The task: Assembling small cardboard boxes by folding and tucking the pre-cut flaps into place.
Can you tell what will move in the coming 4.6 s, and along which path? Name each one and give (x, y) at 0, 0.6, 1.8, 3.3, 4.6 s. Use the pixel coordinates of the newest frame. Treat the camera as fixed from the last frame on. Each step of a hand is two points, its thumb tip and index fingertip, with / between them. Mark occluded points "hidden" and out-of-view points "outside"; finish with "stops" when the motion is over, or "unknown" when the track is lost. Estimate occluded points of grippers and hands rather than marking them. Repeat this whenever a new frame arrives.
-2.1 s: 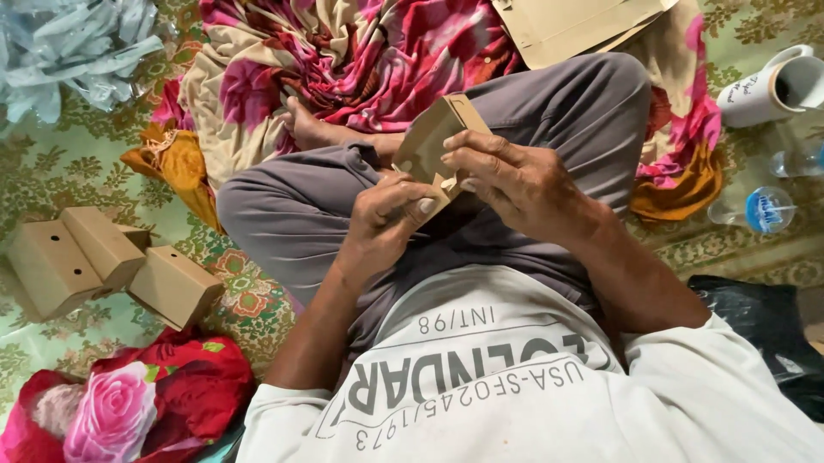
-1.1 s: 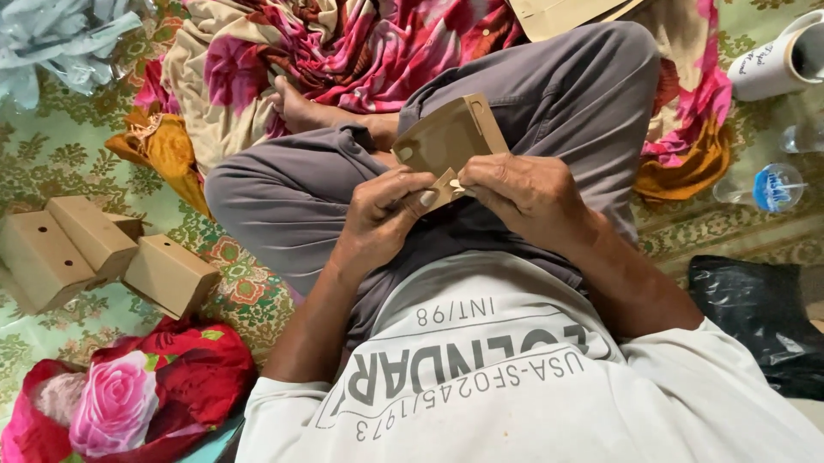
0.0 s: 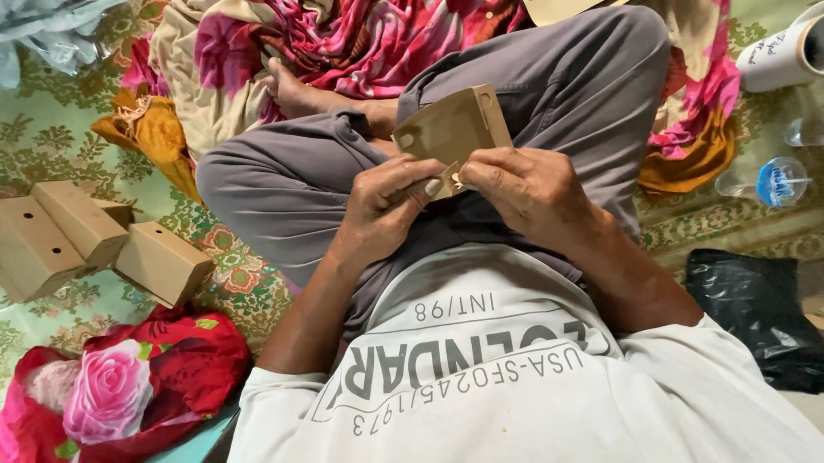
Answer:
small brown cardboard box: (451, 136) (451, 139) (446, 139) (436, 142) (437, 150)

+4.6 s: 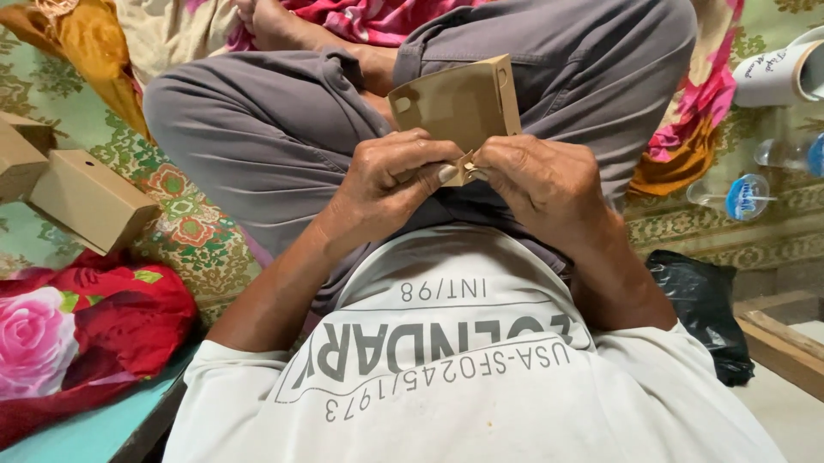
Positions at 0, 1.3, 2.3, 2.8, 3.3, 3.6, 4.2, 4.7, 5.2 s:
left hand: (449, 162)/(471, 147) (450, 175)/(458, 164) (461, 188)/(469, 171) (457, 203)/(466, 188) (446, 158)/(459, 176) (452, 168)/(463, 179) (461, 195)/(455, 206) (456, 175)/(456, 182) (460, 170)/(470, 169)
right hand: (484, 162)/(475, 161) (476, 176)/(469, 163) (486, 168)/(469, 167) (483, 181)/(474, 180) (482, 141)/(484, 134) (475, 171)/(470, 170) (476, 186)/(469, 182) (471, 165)/(463, 159) (519, 144)/(521, 132)

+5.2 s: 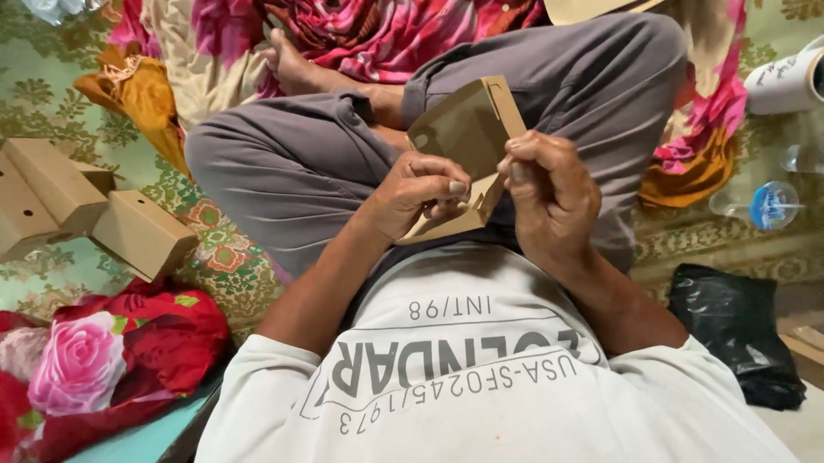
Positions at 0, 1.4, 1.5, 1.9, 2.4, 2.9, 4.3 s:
small brown cardboard box: (461, 152) (479, 142) (480, 142) (475, 136) (433, 93) (435, 82) (423, 135)
left hand: (462, 190)/(471, 189) (488, 224)/(503, 203) (494, 225)/(498, 209) (474, 185)/(473, 194) (366, 112)/(382, 117) (373, 109)/(394, 117) (423, 169)/(427, 180)
right hand: (509, 163)/(510, 153) (521, 196)/(513, 187) (523, 196)/(513, 188) (511, 195)/(509, 181) (472, 207)/(501, 152) (504, 144)/(515, 118) (442, 147)/(428, 135)

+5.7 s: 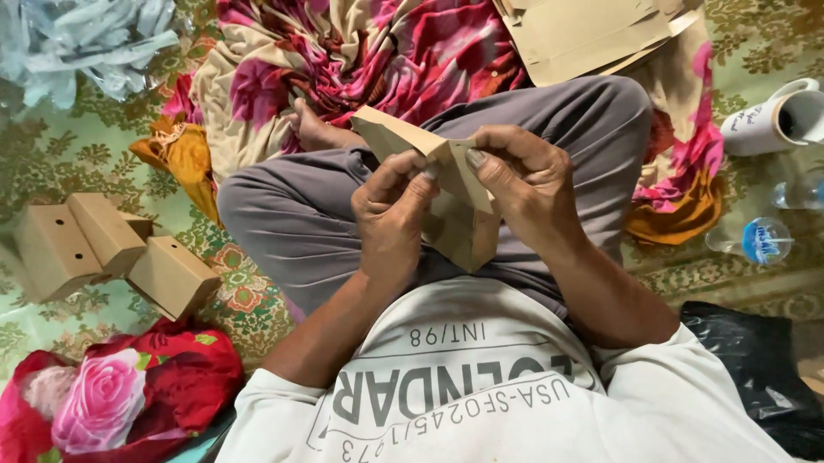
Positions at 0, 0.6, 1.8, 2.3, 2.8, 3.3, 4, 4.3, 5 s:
left hand: (434, 164)/(430, 160) (440, 157)/(438, 150) (407, 167)/(423, 171) (410, 164)/(417, 172) (418, 169)/(418, 182) (421, 168)/(424, 180) (426, 172)/(434, 184) stops
right hand: (468, 153)/(463, 146) (460, 162)/(465, 146) (462, 156)/(458, 150) (453, 167)/(451, 162) stops

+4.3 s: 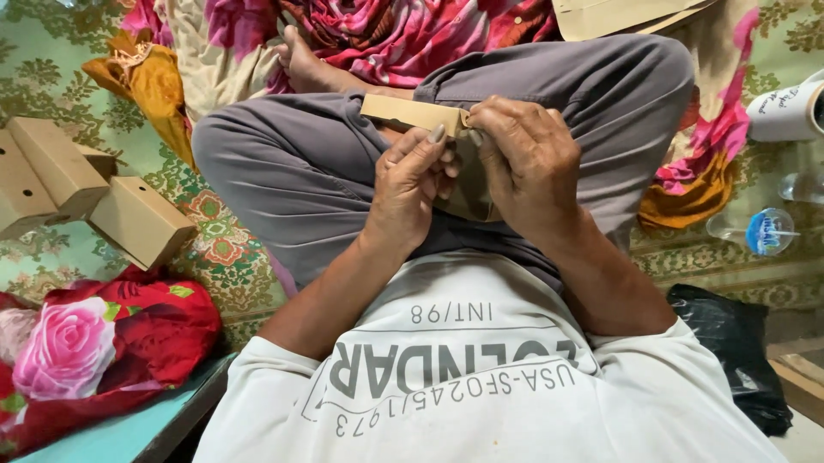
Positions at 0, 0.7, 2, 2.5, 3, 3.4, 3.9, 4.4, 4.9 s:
small brown cardboard box: (456, 152) (453, 150) (450, 146) (450, 149) (451, 153) (455, 149) (458, 152) (466, 148) (486, 139)
left hand: (439, 130)/(446, 145) (438, 134)/(446, 144) (450, 150)/(440, 150) (453, 153)/(447, 152) (451, 154)/(446, 158) (454, 146)/(447, 145) (454, 145)/(447, 148) (465, 130)/(458, 131) (490, 119)/(483, 124)
right hand: (475, 131)/(468, 124) (474, 129)/(469, 121) (469, 129)/(465, 124) (467, 131)/(462, 126) (475, 129)/(469, 124) (476, 128)/(472, 125) (483, 122)/(477, 125) (506, 106)/(499, 110) (528, 103)/(525, 99)

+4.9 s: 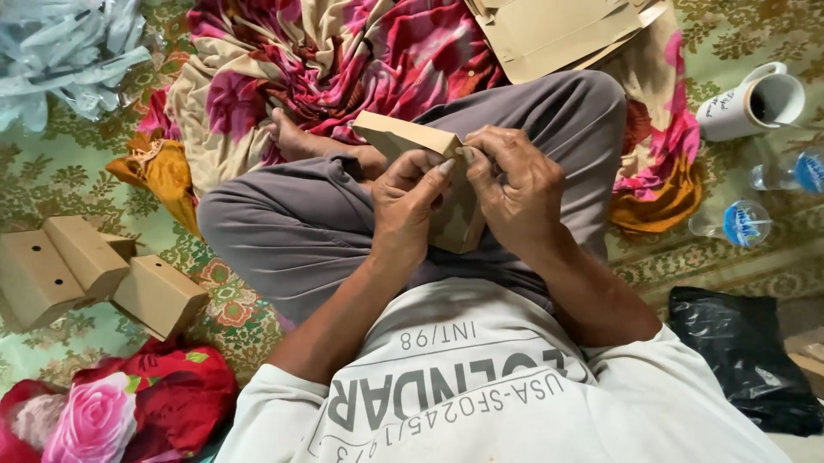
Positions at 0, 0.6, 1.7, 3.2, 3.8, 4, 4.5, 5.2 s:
small brown cardboard box: (445, 180) (444, 180) (435, 182) (432, 176) stops
left hand: (449, 162)/(445, 168) (447, 163)/(442, 172) (418, 153)/(436, 171) (432, 156)/(438, 165) (431, 161)/(438, 171) (431, 169)/(438, 173) stops
right hand: (469, 146)/(466, 144) (464, 149)/(461, 146) (454, 158)/(452, 155) (439, 168)/(451, 154) (447, 165)/(446, 151) (445, 166)/(444, 151) (448, 167)/(446, 153) (454, 166)/(446, 159)

